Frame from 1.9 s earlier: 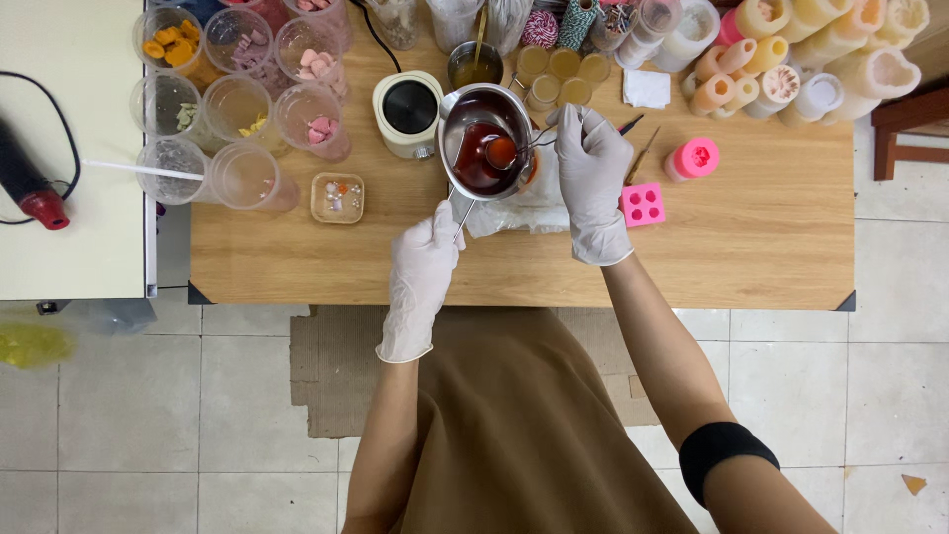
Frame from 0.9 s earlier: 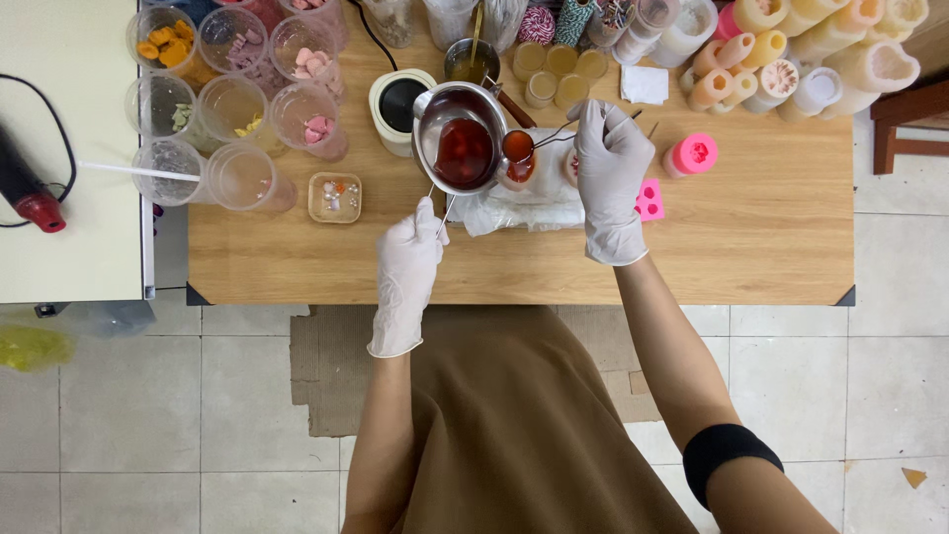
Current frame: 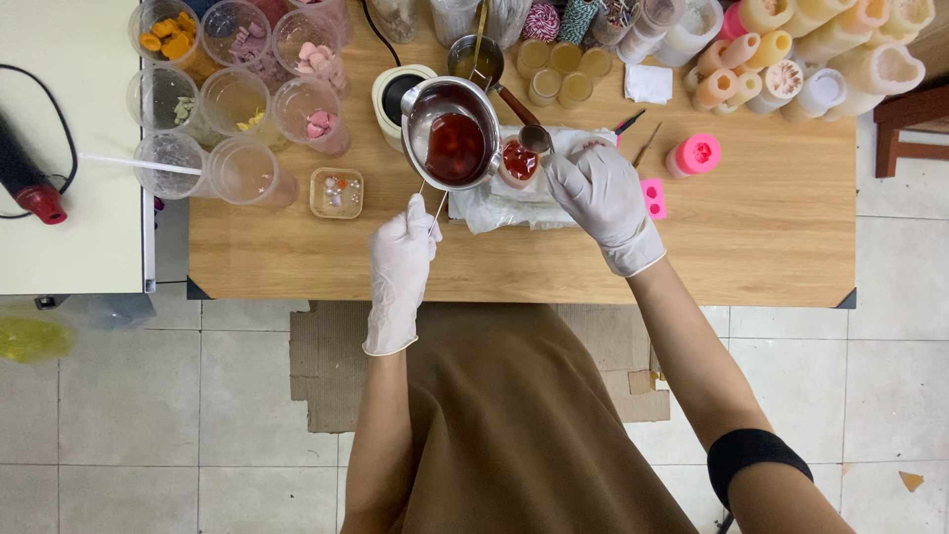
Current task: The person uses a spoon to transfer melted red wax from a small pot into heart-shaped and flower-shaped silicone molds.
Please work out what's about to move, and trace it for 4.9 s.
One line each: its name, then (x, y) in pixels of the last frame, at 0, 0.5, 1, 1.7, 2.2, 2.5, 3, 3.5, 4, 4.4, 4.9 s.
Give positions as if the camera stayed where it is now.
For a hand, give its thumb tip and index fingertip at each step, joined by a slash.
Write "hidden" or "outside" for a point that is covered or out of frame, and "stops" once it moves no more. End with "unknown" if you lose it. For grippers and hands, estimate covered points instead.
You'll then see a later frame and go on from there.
small steel pot with wire handle: (449, 133) (471, 137) (488, 138) (487, 137) (478, 135) (456, 136) (442, 138) (442, 134) (469, 137) (477, 139) (462, 141)
small metal spoon: (544, 147) (533, 132) (517, 147) (518, 141) (520, 137) (534, 138) (547, 148) (545, 141) (513, 141) (511, 148) (530, 138)
left hand: (420, 199)/(438, 235) (437, 204)/(451, 242) (451, 205)/(464, 248) (449, 201)/(460, 248) (443, 200)/(456, 243) (425, 202)/(440, 240) (413, 204)/(430, 238) (413, 201)/(432, 236) (434, 203)/(449, 242) (441, 205)/(456, 248) (430, 205)/(445, 247)
right hand: (553, 166)/(553, 162) (576, 110)/(569, 117) (553, 121)/(546, 124) (563, 103)/(551, 115) (568, 98)/(554, 112) (585, 102)/(570, 114) (570, 131)/(566, 136) (558, 147)/(560, 141) (540, 118)/(538, 122) (547, 116)/(541, 123) (585, 103)/(568, 117)

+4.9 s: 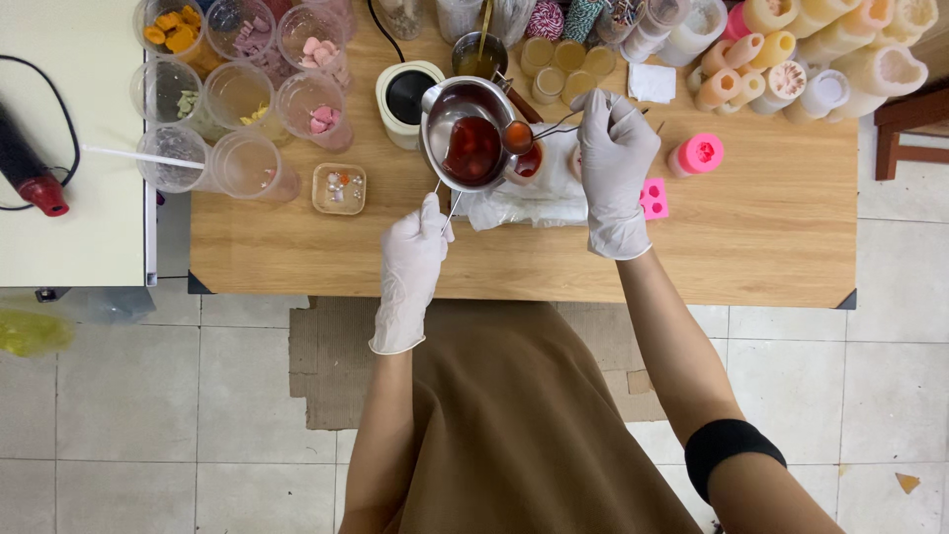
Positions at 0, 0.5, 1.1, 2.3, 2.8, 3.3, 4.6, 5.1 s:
small steel pot with wire handle: (469, 133) (439, 136) (442, 139) (397, 70) (409, 61) (414, 73) stops
small metal spoon: (535, 133) (554, 148) (560, 142) (404, 86) stops
flower-shaped silicone mold: (575, 162) (575, 162) (575, 162) (575, 162) (575, 162) (575, 162) (589, 159) (635, 156)
left hand: (435, 198)/(448, 241) (409, 200)/(428, 239) (413, 202)/(431, 240) (387, 145)/(414, 171) (391, 134)/(423, 163) (394, 221)/(378, 215) (408, 248)/(401, 236) (416, 242)/(407, 229)
right hand: (592, 98)/(575, 112) (578, 131)/(574, 139) (591, 126)/(587, 132) (462, 204)/(455, 182) (573, 220)/(586, 186) (610, 202)/(646, 133) (597, 178)/(576, 147) (639, 174)/(622, 139)

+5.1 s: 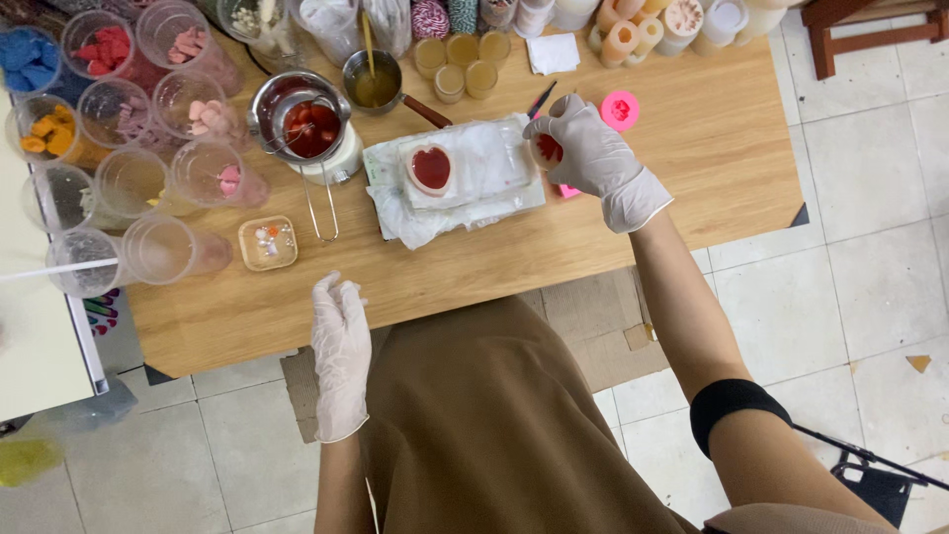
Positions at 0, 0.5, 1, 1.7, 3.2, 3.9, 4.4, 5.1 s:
flower-shaped silicone mold: (547, 148) (632, 164) (677, 201) (685, 224) (694, 238) stops
heart-shaped silicone mold: (430, 169) (430, 169) (430, 169) (430, 169) (430, 169) (438, 167) (441, 163) (483, 147)
left hand: (349, 289)/(340, 276) (375, 274)/(362, 256) (397, 261)/(379, 238) (420, 254)/(399, 229) (404, 305)/(381, 281) (381, 325)/(357, 302) stops
right hand: (556, 165)/(530, 135) (633, 187)/(614, 148) (673, 223)/(664, 185) (675, 243)/(674, 213) (467, 212)/(461, 141) (433, 179)/(426, 160) (436, 175)/(427, 152) (481, 168)/(471, 136)

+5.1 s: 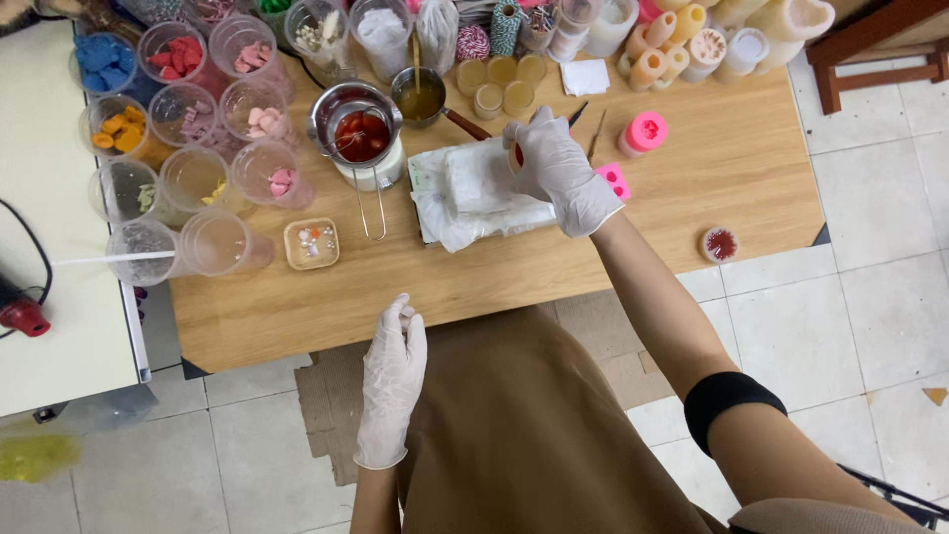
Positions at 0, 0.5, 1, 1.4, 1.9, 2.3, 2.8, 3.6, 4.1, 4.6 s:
heart-shaped silicone mold: (519, 154) (613, 158) (692, 186) (696, 199) (682, 206) (683, 210) (686, 218) (693, 221) (706, 220) (706, 220)
left hand: (418, 322)/(403, 298) (435, 309)/(422, 284) (453, 303)/(441, 277) (468, 299)/(455, 274) (472, 298)/(455, 273) (471, 300)/(455, 273) (467, 298)/(455, 274) (466, 302)/(450, 273) (463, 298)/(450, 268) (465, 333)/(458, 308)
right hand: (517, 173)/(509, 144) (605, 172)/(605, 143) (677, 208)/(684, 177) (680, 219)/(689, 190) (670, 224)/(677, 198) (666, 227)/(677, 200) (696, 190)/(685, 202) (697, 197)/(689, 208) (730, 141)/(748, 117) outside

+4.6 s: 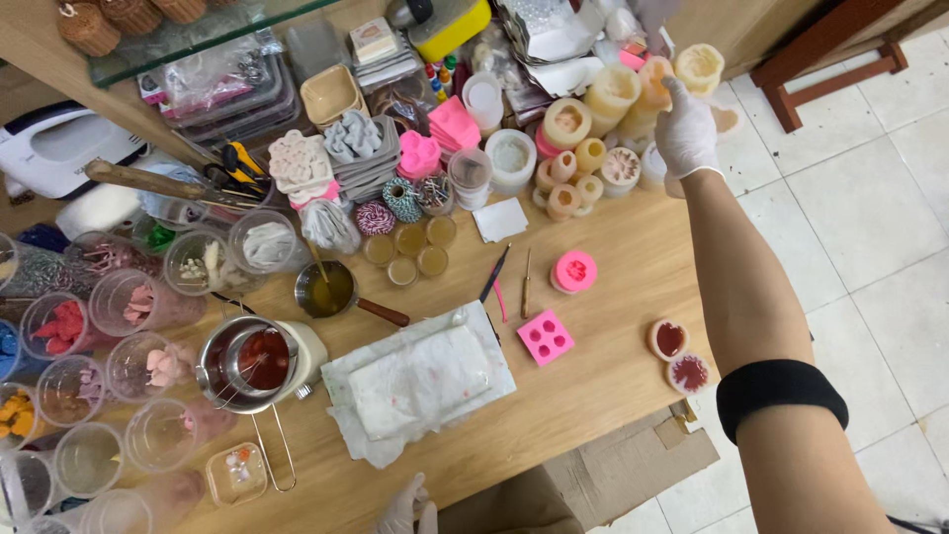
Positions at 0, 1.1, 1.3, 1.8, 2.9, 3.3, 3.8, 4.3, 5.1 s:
peach rectangular silicone mold: (657, 82) (380, 387) stops
round cream silicone mold: (566, 122) (566, 122) (566, 122) (563, 123) (441, 362) (447, 356) stops
thin black tool: (494, 273) (494, 273) (494, 273) (494, 273) (494, 273) (494, 273) (494, 273) (494, 273) (504, 249)
left hand: (431, 498)/(418, 470) (417, 530)/(398, 502) (413, 528)/(393, 501) (415, 507)/(402, 478) outside/(363, 518) (291, 519)/(265, 509) (285, 424)/(303, 412) (293, 417)/(324, 402) (298, 417)/(329, 406)
right hand: (666, 112)/(667, 77) (391, 418)/(382, 406) (392, 424)/(385, 404) (561, 144)/(575, 113) (435, 396)/(433, 371) (366, 382)/(359, 364) (397, 247)/(397, 230) (521, 268)/(547, 273) (531, 237)/(543, 231)

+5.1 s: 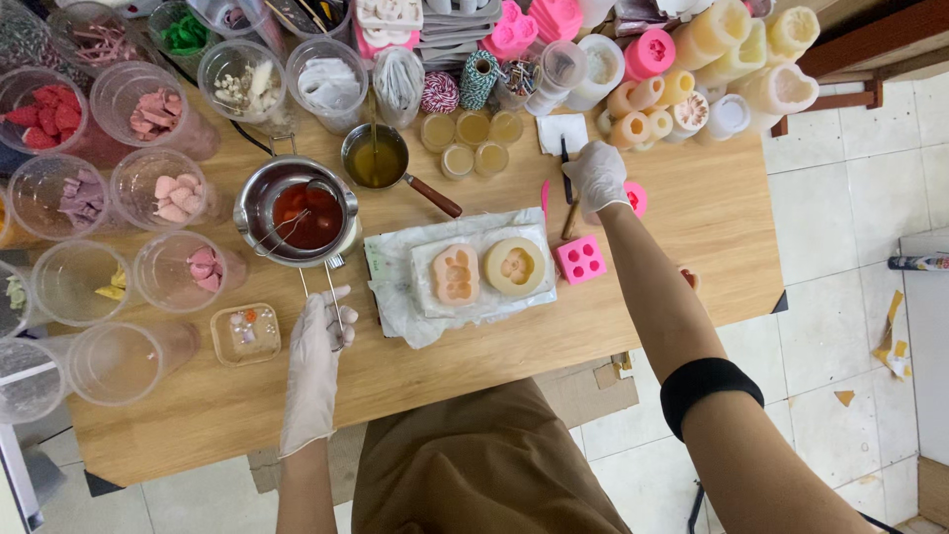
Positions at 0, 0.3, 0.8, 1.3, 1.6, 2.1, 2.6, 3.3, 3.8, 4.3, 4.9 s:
small steel pot with wire handle: (297, 211) (285, 206) (271, 215) (276, 211) (280, 208) (268, 211) stops
thin pink tool: (544, 199) (544, 199) (535, 172) (322, 183) (278, 213) (270, 223) (277, 225) (276, 241) (266, 271) (268, 248) (261, 274)
thin black tool: (565, 168) (560, 153) (547, 149) stops
left hand: (315, 296)/(347, 291) (302, 290)/(339, 284) (299, 283)/(333, 276) (296, 268)/(329, 267) (298, 260)/(328, 263) (290, 260)/(323, 263) (294, 259)/(326, 262) stops
right hand: (567, 168)/(579, 164) (546, 197)/(564, 193) (544, 176)/(563, 170) (402, 136)/(401, 123) (361, 154)/(362, 145) (357, 156)/(355, 149) (364, 158)/(361, 152) (362, 172)/(362, 165) (358, 195)/(363, 187) (355, 175)/(356, 165) (354, 194)/(355, 185)

